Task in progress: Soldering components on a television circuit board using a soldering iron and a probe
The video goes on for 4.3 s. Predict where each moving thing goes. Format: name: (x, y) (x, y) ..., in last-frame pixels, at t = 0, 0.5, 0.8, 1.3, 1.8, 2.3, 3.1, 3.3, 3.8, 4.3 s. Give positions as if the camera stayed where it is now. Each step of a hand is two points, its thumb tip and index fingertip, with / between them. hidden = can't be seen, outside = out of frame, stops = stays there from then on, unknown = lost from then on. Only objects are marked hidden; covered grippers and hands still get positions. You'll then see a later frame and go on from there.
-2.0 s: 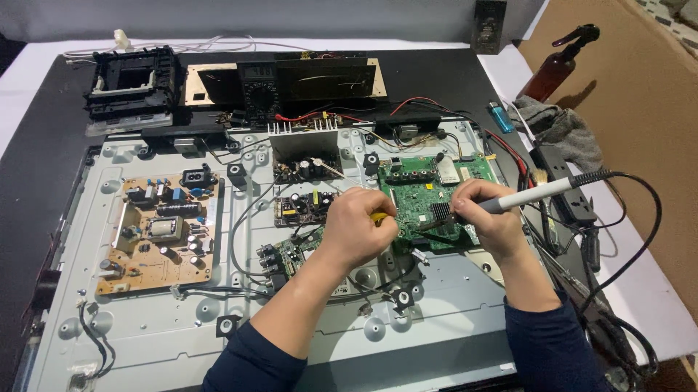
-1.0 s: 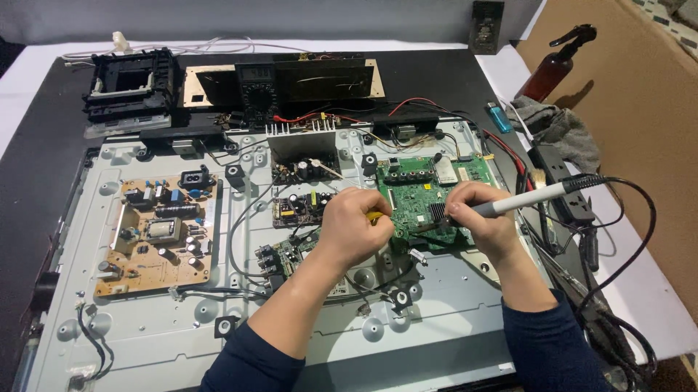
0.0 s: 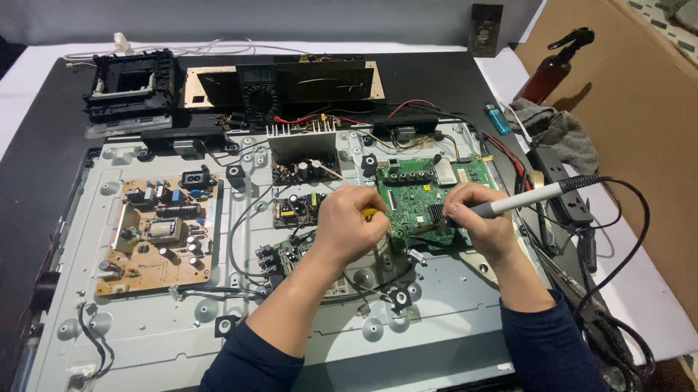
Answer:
white and grey soldering iron: (507, 204) (500, 205) (501, 204) (503, 203) (505, 205) (496, 207) (496, 207) (492, 207) (500, 204) (498, 204)
yellow-handled probe: (370, 213) (365, 210) (366, 211) (367, 211) (361, 206) (360, 207) (358, 206) (356, 204) (361, 208) (365, 210)
left hand: (377, 217)/(384, 216) (373, 214)/(380, 212) (374, 216)/(381, 214) (375, 216)/(382, 214) (370, 211)/(375, 210) (369, 212)/(374, 212) (367, 211)/(372, 211) (366, 211)/(369, 211) (371, 213)/(377, 214) (373, 218)/(380, 215)
right hand: (443, 204)/(450, 215) (435, 207)/(441, 214) (438, 204)/(445, 212) (438, 200)/(445, 211) (440, 202)/(445, 213) (432, 207)/(438, 210) stops

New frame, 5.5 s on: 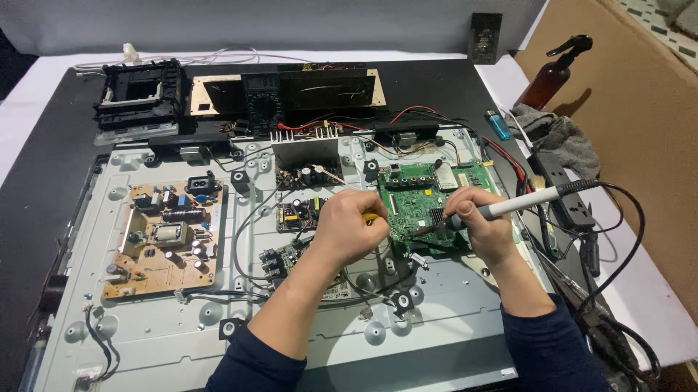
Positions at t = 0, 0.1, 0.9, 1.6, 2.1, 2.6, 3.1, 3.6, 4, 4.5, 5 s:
white and grey soldering iron: (505, 206) (505, 206) (502, 207) (503, 207) (503, 206) (503, 206) (502, 207) (505, 206) (509, 205) (503, 206) (523, 201)
left hand: (378, 223)/(386, 222) (378, 223)/(385, 222) (377, 223)/(385, 221) (376, 222)/(386, 221) (379, 223)/(387, 221) (379, 222)/(388, 221) (379, 222)/(386, 221) (378, 220)/(386, 218) (375, 216)/(383, 215) (379, 212)/(386, 209) (375, 208)/(382, 205)
right hand: (456, 199)/(443, 212) (453, 200)/(443, 214) (441, 205)/(445, 218) (440, 206)/(447, 219) (440, 206)/(445, 218) (439, 206)/(446, 219) (441, 207)/(446, 218) (443, 205)/(446, 216) (453, 197)/(453, 211) (443, 204)/(448, 217) (479, 181)/(467, 199)

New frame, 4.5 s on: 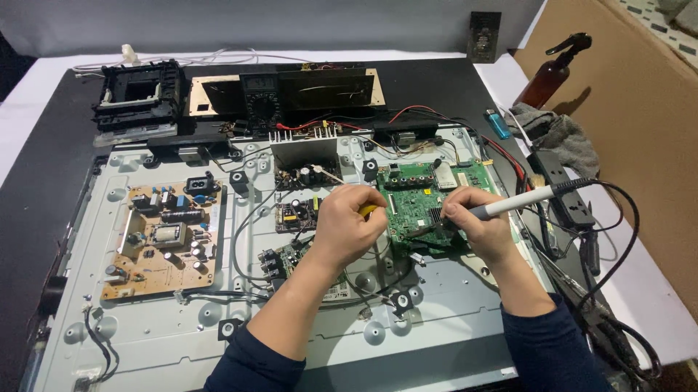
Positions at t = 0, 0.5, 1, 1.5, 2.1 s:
white and grey soldering iron: (503, 206) (522, 201) (525, 204) (504, 208) (485, 212)
left hand: (378, 212)/(386, 210) (374, 208)/(381, 206) (379, 203)/(384, 193) (366, 208)/(370, 206) (364, 209)/(369, 207)
right hand: (442, 204)/(447, 217) (478, 181)/(466, 199) (466, 180)/(470, 181) (439, 205)/(445, 205) (427, 209)/(432, 206)

